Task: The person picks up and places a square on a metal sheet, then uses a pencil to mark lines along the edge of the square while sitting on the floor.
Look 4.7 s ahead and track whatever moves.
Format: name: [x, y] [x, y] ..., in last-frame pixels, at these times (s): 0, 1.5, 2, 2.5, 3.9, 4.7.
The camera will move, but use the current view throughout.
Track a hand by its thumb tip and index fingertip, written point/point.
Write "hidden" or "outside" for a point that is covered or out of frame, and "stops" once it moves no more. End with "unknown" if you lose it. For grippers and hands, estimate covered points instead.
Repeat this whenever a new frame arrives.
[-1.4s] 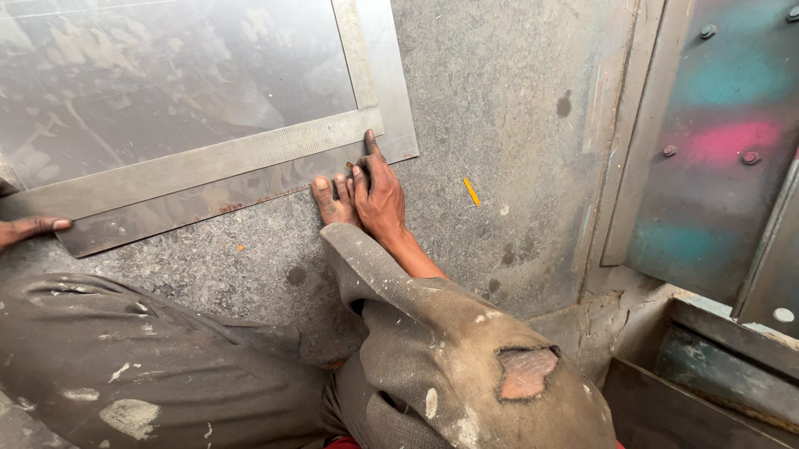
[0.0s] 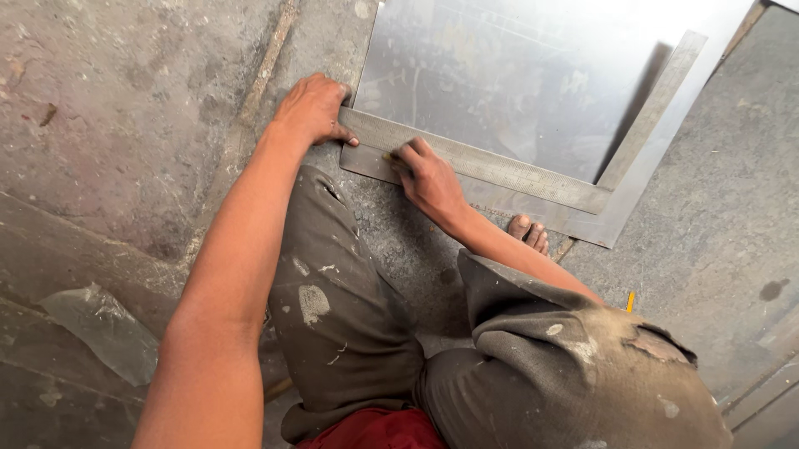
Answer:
steel L-shaped try square: [481, 165] [481, 166] [459, 157] [454, 188] [436, 188] [442, 188]
small dark yellow marking tool: [392, 157] [382, 156] [563, 197] [572, 221] [638, 149] [620, 204]
left hand: [354, 148]/[341, 105] [356, 151]/[343, 110] [347, 140]/[327, 99] [435, 168]/[402, 154] [438, 174]/[400, 171] [442, 172]/[404, 161]
right hand: [396, 168]/[395, 158] [394, 174]/[394, 171] [566, 194]/[585, 174] [565, 225]/[558, 217] [630, 164]/[647, 146] [607, 220]/[623, 193]

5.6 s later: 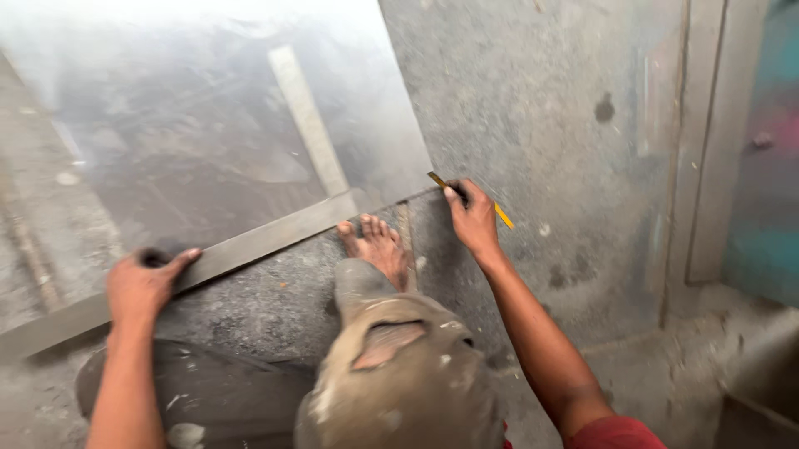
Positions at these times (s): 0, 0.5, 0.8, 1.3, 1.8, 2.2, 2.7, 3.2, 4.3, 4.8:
steel L-shaped try square: [218, 258] [435, 268] [284, 246] [178, 266] [178, 263] [185, 263] [183, 264] [183, 267] [176, 273] [185, 267]
large notched metal sheet: [212, 81] [517, 49] [301, 4] [258, 64] stops
small dark yellow marking tool: [441, 183] [731, 252] [593, 221] [330, 161] [275, 223] [272, 229] [272, 109] [247, 118] [286, 140] [301, 171]
left hand: [201, 254]/[176, 264] [400, 263]/[377, 258] [265, 248]/[252, 260] [165, 265]/[151, 277] [162, 259]/[142, 275] [165, 260]/[145, 277] [161, 260]/[142, 278] [159, 264]/[139, 283] [157, 270]/[144, 284] [161, 265]/[147, 279]
right hand: [451, 195]/[451, 187] [585, 243]/[591, 248] [533, 108]/[535, 102] [342, 167]/[339, 156] [290, 230]/[289, 223] [283, 229]/[269, 204] [279, 122]/[278, 111] [260, 125]/[238, 99] [303, 156]/[286, 131] [314, 181]/[299, 160]

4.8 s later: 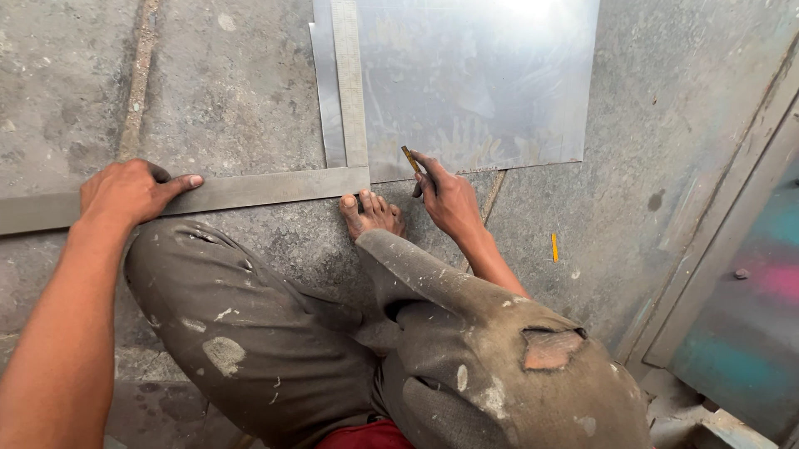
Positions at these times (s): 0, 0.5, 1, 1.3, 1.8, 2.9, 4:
steel L-shaped try square: [218, 193] [218, 193] [216, 194] [215, 201] [212, 194] [212, 204] [158, 243]
large notched metal sheet: [464, 62] [464, 62] [464, 62] [464, 62] [464, 62] [464, 62] outside
small dark yellow marking tool: [411, 161] [400, 114] [364, 46] [380, 204] [407, 163] [376, 203] hidden
left hand: [200, 183]/[165, 188] [200, 184]/[163, 191] [198, 184]/[159, 192] [198, 190]/[163, 196] [193, 186]/[154, 193] [193, 194]/[153, 203] [324, 101]/[314, 117]
right hand: [419, 176]/[413, 150] [407, 127]/[402, 101] [376, 59]/[367, 33] [393, 207]/[381, 185] [414, 177]/[408, 149] [395, 209]/[381, 188] [492, 174]/[493, 184]

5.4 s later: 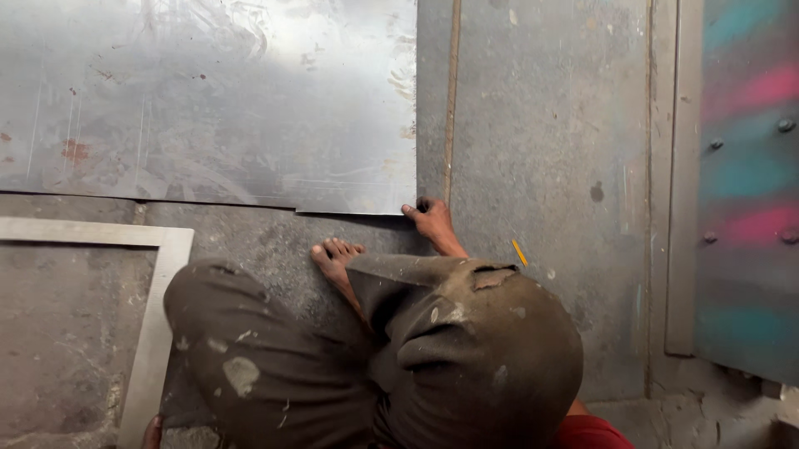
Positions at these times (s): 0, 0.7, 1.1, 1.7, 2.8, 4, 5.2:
steel L-shaped try square: [150, 362] [130, 291] [336, 188] [357, 135] [370, 138] [373, 144] [364, 143]
large notched metal sheet: [187, 94] [357, 203] stops
small dark yellow marking tool: hidden hidden [528, 312] [509, 251] [482, 176] [487, 184] [466, 224]
left hand: [160, 404]/[114, 426] [153, 358]/[158, 366] [315, 210]/[271, 205] [365, 157]/[336, 135] [358, 159]/[330, 129] [359, 165]/[328, 144] [364, 163]/[336, 138]
right hand: [404, 207]/[414, 211] [482, 318]/[486, 313] [520, 315]/[519, 304] [504, 252]/[503, 241] [476, 178]/[480, 173] [481, 186]/[483, 181] [464, 222]/[462, 220]

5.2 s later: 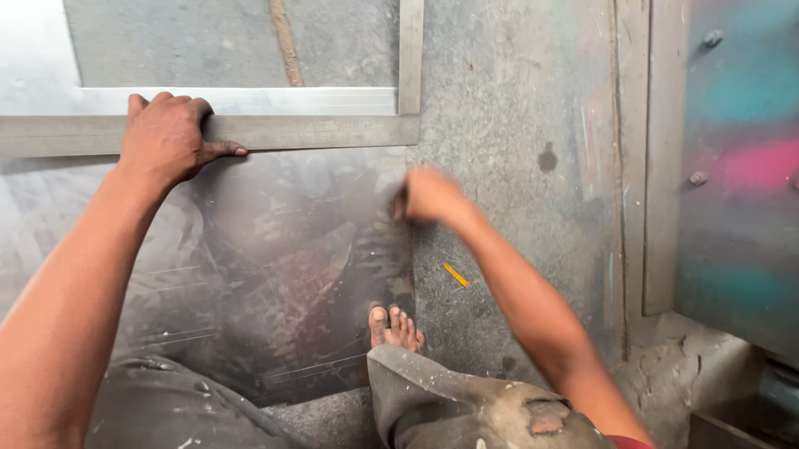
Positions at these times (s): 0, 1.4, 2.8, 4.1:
steel L-shaped try square: [225, 132] [206, 113] [219, 110] [190, 227]
small dark yellow marking tool: [401, 202] [284, 140] [267, 145] hidden
left hand: [243, 154]/[194, 127] [215, 139]/[179, 104] [223, 139]/[192, 91] [181, 264]/[126, 251]
right hand: [397, 200]/[395, 196] [282, 147]/[280, 131] [265, 153]/[264, 139] [448, 312]/[449, 298]

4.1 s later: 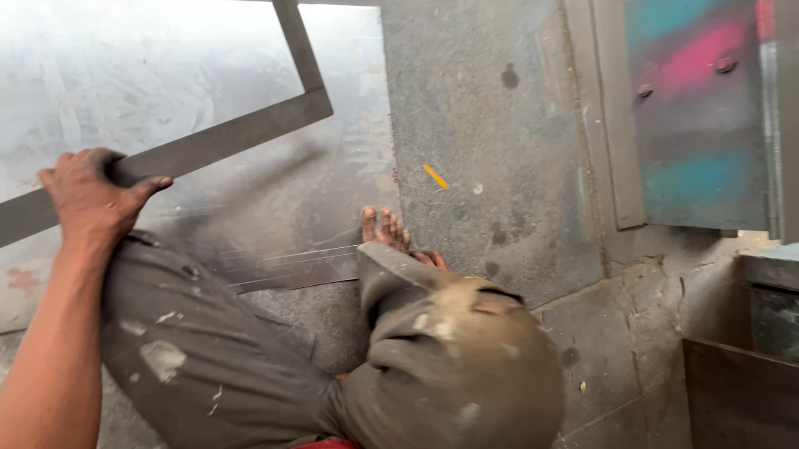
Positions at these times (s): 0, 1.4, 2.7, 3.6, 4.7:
steel L-shaped try square: [175, 156] [255, 171] [248, 171] [232, 188] [240, 183]
small dark yellow marking tool: hidden [388, 156] [374, 148] [362, 196] [274, 187]
left hand: [167, 187]/[120, 174] [253, 193]/[227, 173] [254, 190]/[229, 170] [232, 206]/[205, 184] [251, 197]/[221, 172]
right hand: [415, 241]/[415, 229] [384, 159]/[384, 151] [370, 151]/[371, 145] [361, 200]/[359, 191] [275, 193]/[271, 182]

